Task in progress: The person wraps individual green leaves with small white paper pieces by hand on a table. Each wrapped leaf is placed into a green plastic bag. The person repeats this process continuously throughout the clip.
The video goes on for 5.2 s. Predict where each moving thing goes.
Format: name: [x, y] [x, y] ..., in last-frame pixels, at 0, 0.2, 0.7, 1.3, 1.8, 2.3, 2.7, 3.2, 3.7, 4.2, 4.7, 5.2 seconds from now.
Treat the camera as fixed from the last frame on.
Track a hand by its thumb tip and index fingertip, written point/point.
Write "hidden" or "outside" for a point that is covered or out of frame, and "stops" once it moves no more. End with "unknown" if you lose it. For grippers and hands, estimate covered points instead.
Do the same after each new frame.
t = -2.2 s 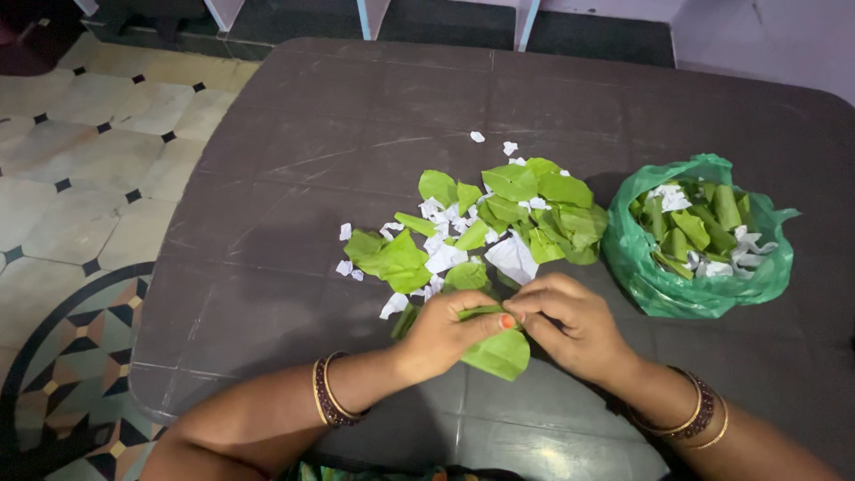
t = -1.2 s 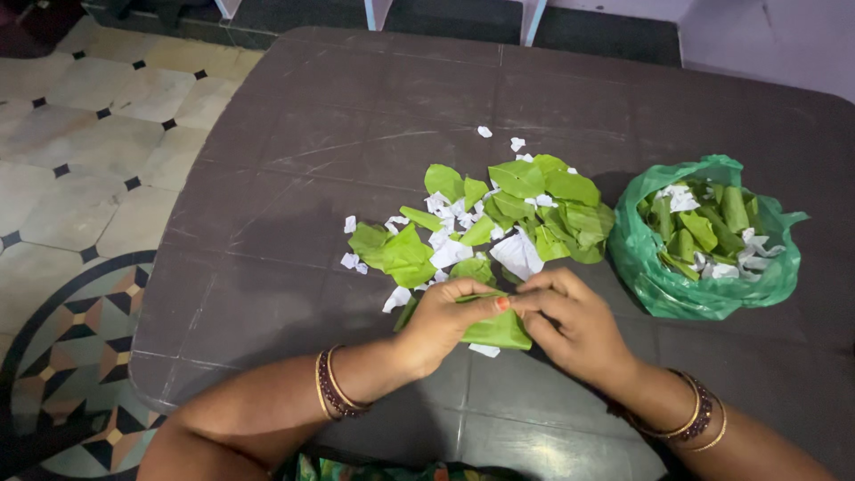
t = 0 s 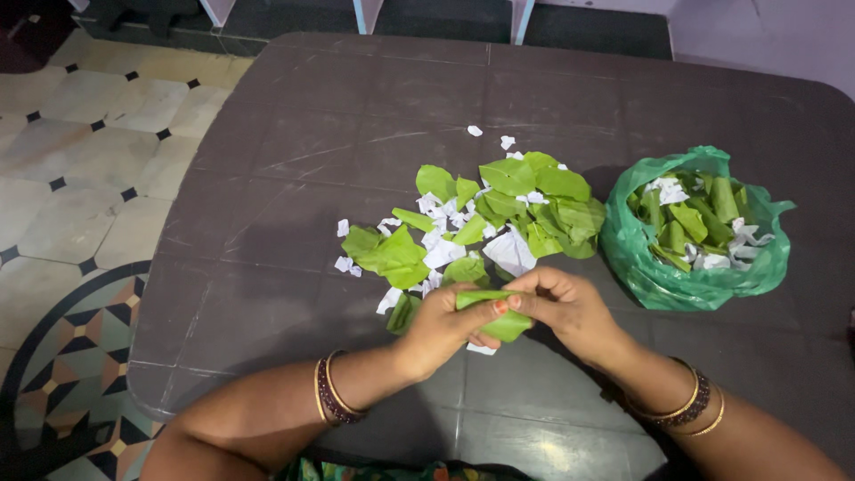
large green leaf: [496, 315] [494, 316] [493, 312] [491, 315] [500, 302] [487, 290] [489, 287] [516, 297] [515, 288] [630, 205] [672, 212] hidden
left hand: [496, 306]/[502, 307] [497, 302]/[509, 307] [495, 306]/[500, 313] [496, 302]/[500, 313] [508, 325]/[502, 323] [500, 304]/[500, 308] [490, 301]/[494, 305] [500, 311]/[497, 310] [495, 311]/[495, 313] [506, 325]/[517, 305] [510, 339]/[518, 327] [503, 348]/[510, 332]
right hand: [517, 299]/[508, 293] [510, 305]/[511, 295] [514, 309]/[503, 303] [507, 316]/[503, 316] [512, 306]/[508, 303] [517, 312]/[502, 289] [514, 310]/[505, 297] [519, 295]/[508, 288] [541, 295]/[569, 239] [659, 249]/[656, 227] [694, 200]/[685, 190] [651, 221]/[646, 215]

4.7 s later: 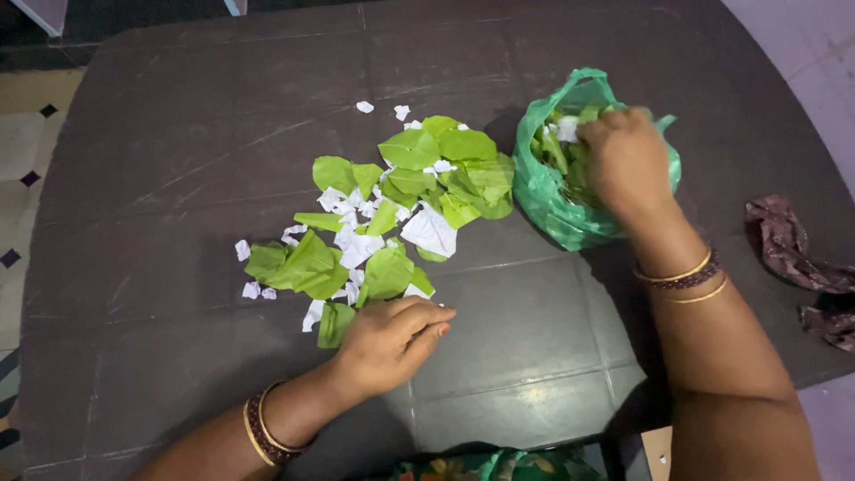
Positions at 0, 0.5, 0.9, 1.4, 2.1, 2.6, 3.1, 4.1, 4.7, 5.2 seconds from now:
small green leaf: hidden hidden hidden [448, 212] [458, 210] [434, 246] [438, 298] [433, 330] [435, 316] [438, 315]
left hand: [444, 329]/[449, 315] [442, 338]/[446, 319] [430, 318]/[429, 295] [442, 327]/[444, 309] [432, 306]/[435, 291] [425, 295]/[423, 257] [428, 289]/[426, 296] [443, 320]/[445, 320] [434, 293]/[438, 310] [437, 295]/[438, 313]
right hand: [593, 141]/[584, 132] [555, 174]/[548, 169] [445, 252]/[435, 210] [464, 241]/[461, 199] [461, 231]/[468, 210] [452, 260]/[446, 236] [439, 302]/[439, 269] [451, 310]/[437, 302] [447, 296]/[438, 286] [443, 290]/[437, 291]

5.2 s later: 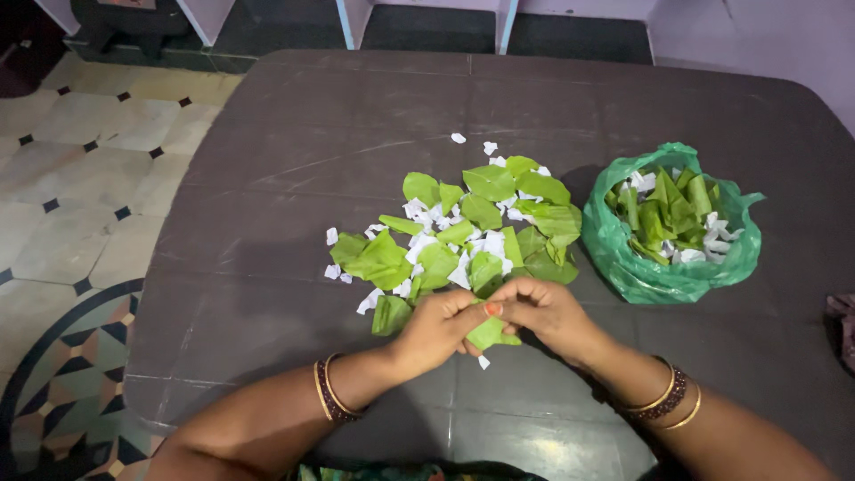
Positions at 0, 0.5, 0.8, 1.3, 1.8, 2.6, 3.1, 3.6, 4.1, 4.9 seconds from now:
small green leaf: [486, 327] [483, 317] [484, 317] [484, 309] [480, 298] [479, 297] [667, 227] hidden hidden hidden
left hand: [490, 308]/[486, 326] [486, 304]/[486, 311] [491, 306]/[483, 323] [490, 306]/[482, 321] [482, 304]/[481, 314] [475, 302]/[482, 307] [493, 319]/[495, 311] [484, 310]/[490, 298] [473, 295]/[483, 285] [474, 300]/[478, 280]
right hand: [495, 305]/[489, 306] [498, 306]/[491, 301] [499, 312]/[496, 302] [497, 307]/[492, 304] [497, 309]/[490, 302] [495, 316]/[491, 295] [647, 212]/[662, 217] [665, 224]/[670, 205] [616, 231]/[625, 211] [530, 268]/[529, 243]

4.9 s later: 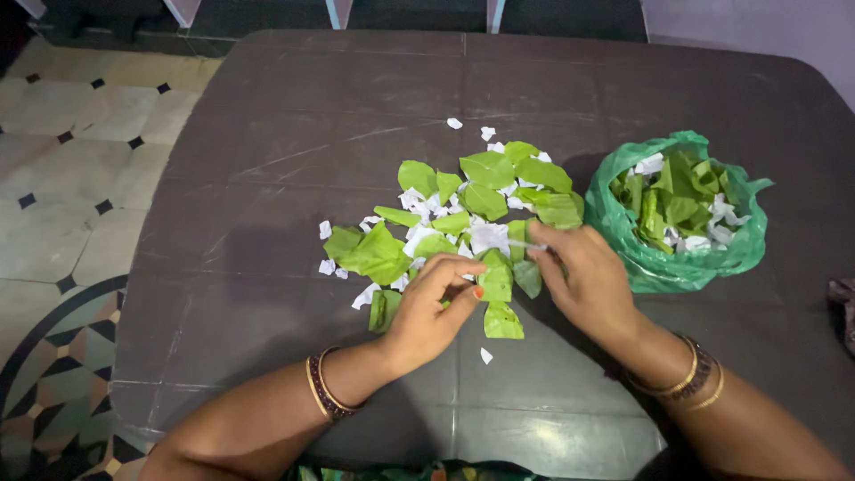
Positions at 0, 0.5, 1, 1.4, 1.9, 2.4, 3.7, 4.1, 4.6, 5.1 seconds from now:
small white paper scrap: [526, 246] [486, 297] [483, 296] [481, 298] [488, 293] [491, 312] hidden hidden hidden hidden
large white paper piece: [488, 237] [488, 237] [488, 237] [488, 237] [488, 237] [488, 237] [488, 237] [488, 237] [488, 235] [498, 270]
left hand: [476, 292]/[481, 271] [482, 299]/[494, 285] [476, 287]/[480, 284] [472, 290]/[478, 286] [486, 298]/[489, 287] [481, 306]/[488, 314] [503, 347]/[515, 322] [502, 346]/[511, 324] [497, 333]/[505, 323] [482, 307]/[457, 237]
right hand: [533, 258]/[533, 232] [498, 307]/[496, 285] [501, 303]/[496, 284] [493, 322]/[479, 295] [503, 302]/[504, 291] [498, 320]/[490, 295] [644, 202]/[637, 186] [655, 187]/[653, 185] [498, 254]/[492, 228] [518, 279]/[515, 267]

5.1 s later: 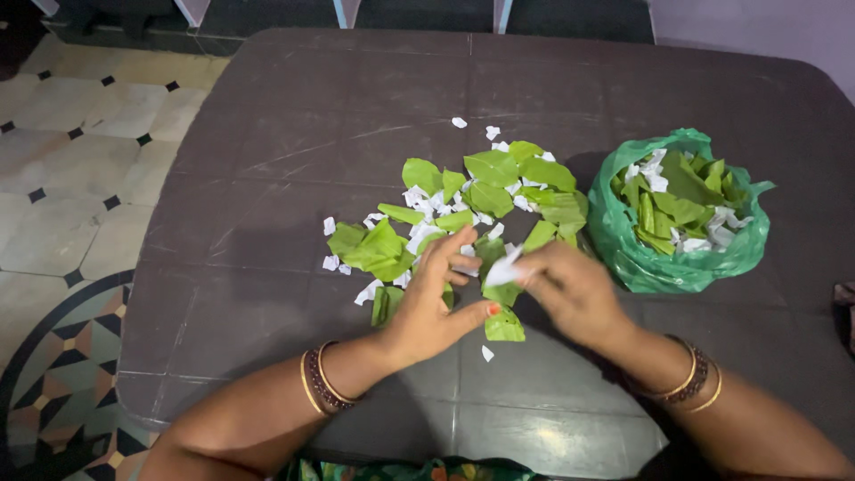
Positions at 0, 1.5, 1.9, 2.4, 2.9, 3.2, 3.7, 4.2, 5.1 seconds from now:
large white paper piece: [504, 269] [493, 316] [496, 310] [491, 326] [508, 334] [499, 351] [501, 299] [513, 293] [495, 296]
left hand: [488, 304]/[464, 234] [483, 314]/[488, 299] [490, 314]/[491, 303] [490, 306]/[485, 296] [502, 320]/[500, 325] [498, 315]/[490, 325] [484, 294]/[491, 287] [494, 314]/[483, 302] [494, 325]/[490, 292]
right hand: [524, 278]/[521, 266] [512, 300]/[502, 293] [509, 309]/[498, 288] [519, 311]/[503, 298] [504, 310]/[508, 290] [507, 321]/[498, 294] [502, 309]/[494, 275] [513, 310]/[514, 280] [507, 313]/[494, 278]

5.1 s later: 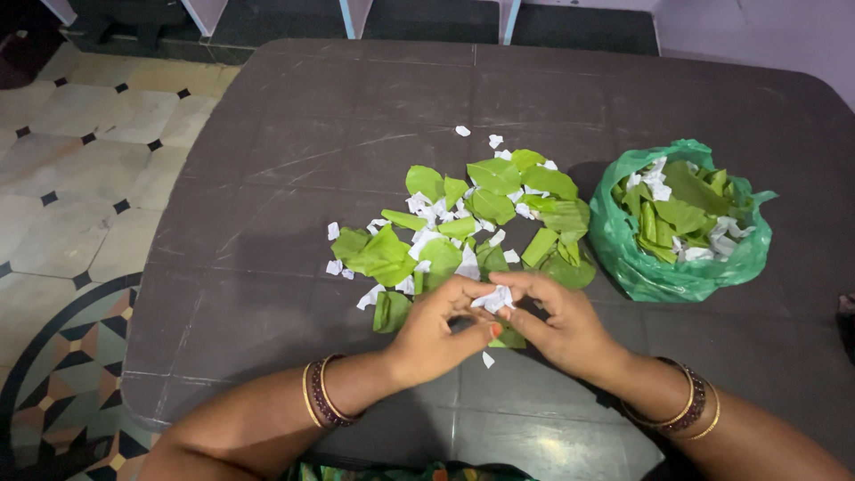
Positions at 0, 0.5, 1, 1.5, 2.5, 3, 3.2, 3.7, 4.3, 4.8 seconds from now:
large white paper piece: [493, 299] [497, 312] [578, 238] [640, 180] [648, 168] [652, 176] stops
triangular white paper piece: [468, 265] [468, 265] [468, 265] [468, 265] [468, 265] [468, 265] [468, 265] [482, 275] [498, 317] [492, 292]
left hand: [493, 328]/[489, 295] [494, 321]/[495, 295] [495, 332]/[489, 257] [504, 354]/[521, 339] [500, 364]/[520, 355] [494, 350]/[508, 340] [487, 312]/[496, 301] [469, 283]/[481, 270] [490, 317]/[487, 287] [472, 293]/[481, 276]
right hand: [505, 316]/[493, 282] [497, 326]/[495, 290] [543, 308]/[522, 273] [647, 197]/[655, 182] [638, 197]/[659, 165] [550, 271]/[531, 249] [506, 286]/[490, 254] [501, 300]/[494, 276] [508, 308]/[507, 301] [523, 293]/[504, 286]

